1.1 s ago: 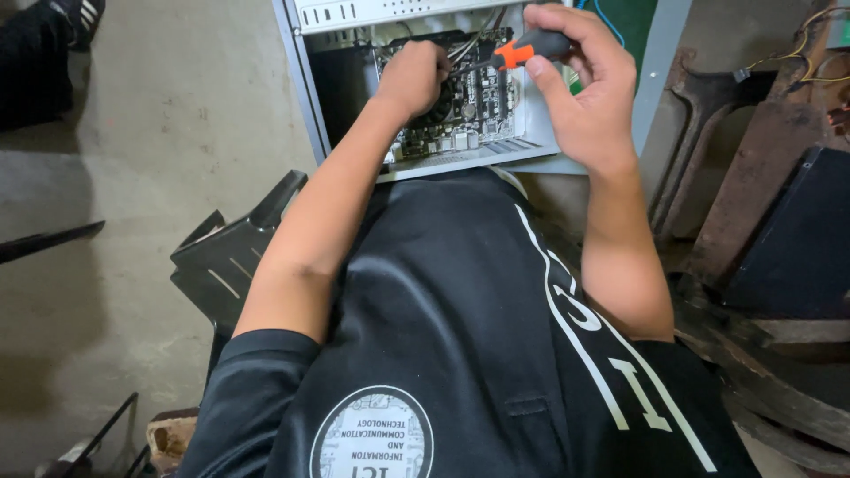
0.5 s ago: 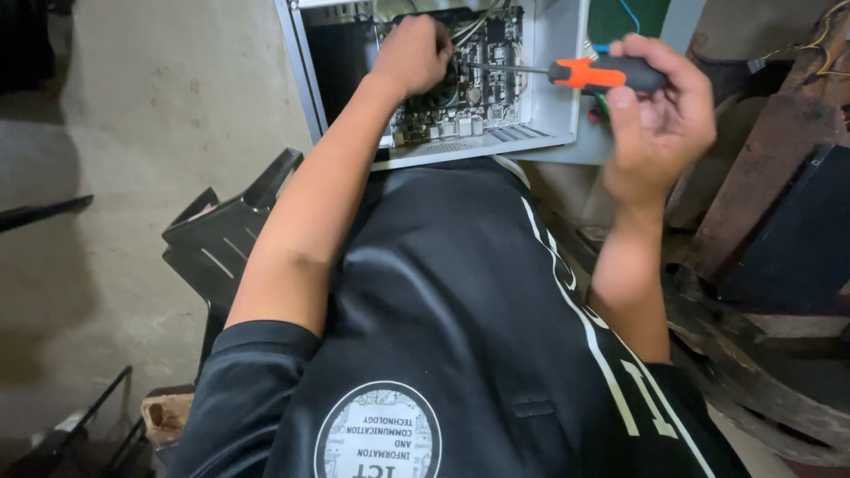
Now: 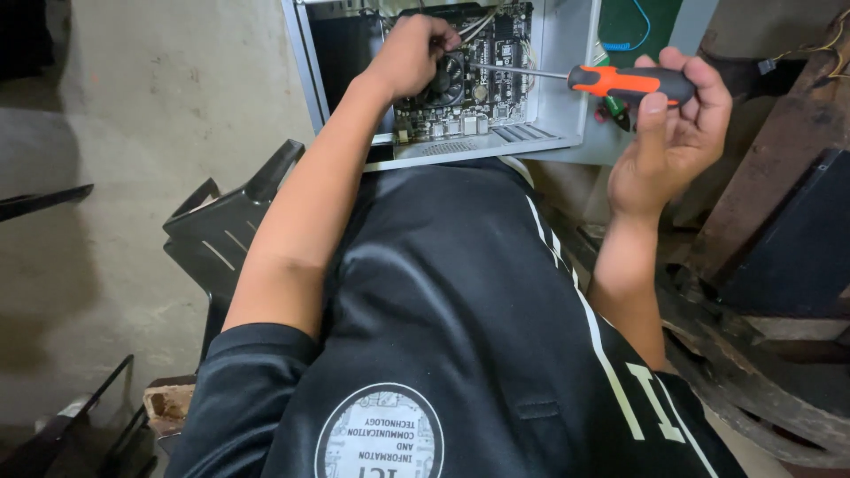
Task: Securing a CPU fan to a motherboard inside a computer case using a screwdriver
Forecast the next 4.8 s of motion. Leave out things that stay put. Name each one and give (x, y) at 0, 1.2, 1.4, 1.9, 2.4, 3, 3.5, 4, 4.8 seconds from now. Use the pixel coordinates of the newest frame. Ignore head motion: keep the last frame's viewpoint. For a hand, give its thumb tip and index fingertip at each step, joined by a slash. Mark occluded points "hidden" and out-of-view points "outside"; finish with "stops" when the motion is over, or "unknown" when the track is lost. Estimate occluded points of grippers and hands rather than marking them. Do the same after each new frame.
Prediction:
orange and black screwdriver: (592, 80) (543, 113) (494, 129) (494, 127) (503, 118) (533, 116) (521, 112) (514, 113) (501, 100)
left hand: (427, 50)/(445, 56) (463, 98)/(489, 81) (471, 124)/(484, 128) (490, 131)/(510, 102) (510, 144)/(498, 113) (521, 141)/(546, 92) (519, 128)/(529, 105) (530, 126)/(501, 109) (505, 131)/(496, 92)
right hand: (658, 99)/(690, 68) (569, 125)/(584, 102) (492, 169)/(495, 144) (496, 173)/(504, 135) (492, 176)/(511, 124) (534, 141)/(557, 95) (524, 149)/(535, 100) (514, 139)/(529, 98) (519, 112)/(532, 87)

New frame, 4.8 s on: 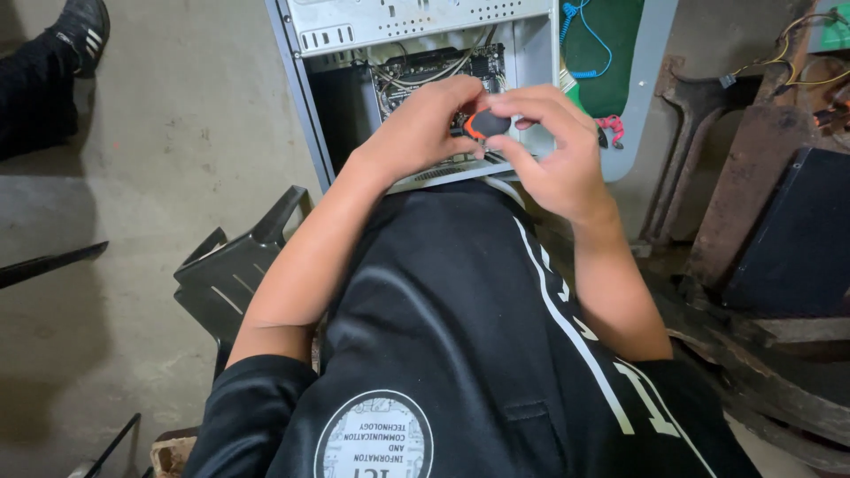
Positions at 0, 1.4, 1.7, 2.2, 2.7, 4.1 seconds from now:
orange and black screwdriver: (473, 126) (537, 121) (518, 128) (503, 131) (500, 131) (547, 121)
left hand: (483, 155)/(470, 120) (417, 144)/(427, 103) (423, 145)/(428, 87) (425, 148)/(429, 84) (428, 147)/(428, 83) (427, 140)/(425, 79)
right hand: (488, 134)/(495, 111) (564, 128)/(596, 106) (539, 137)/(566, 114) (523, 142)/(535, 113) (515, 145)/(526, 125) (609, 116)/(619, 82)

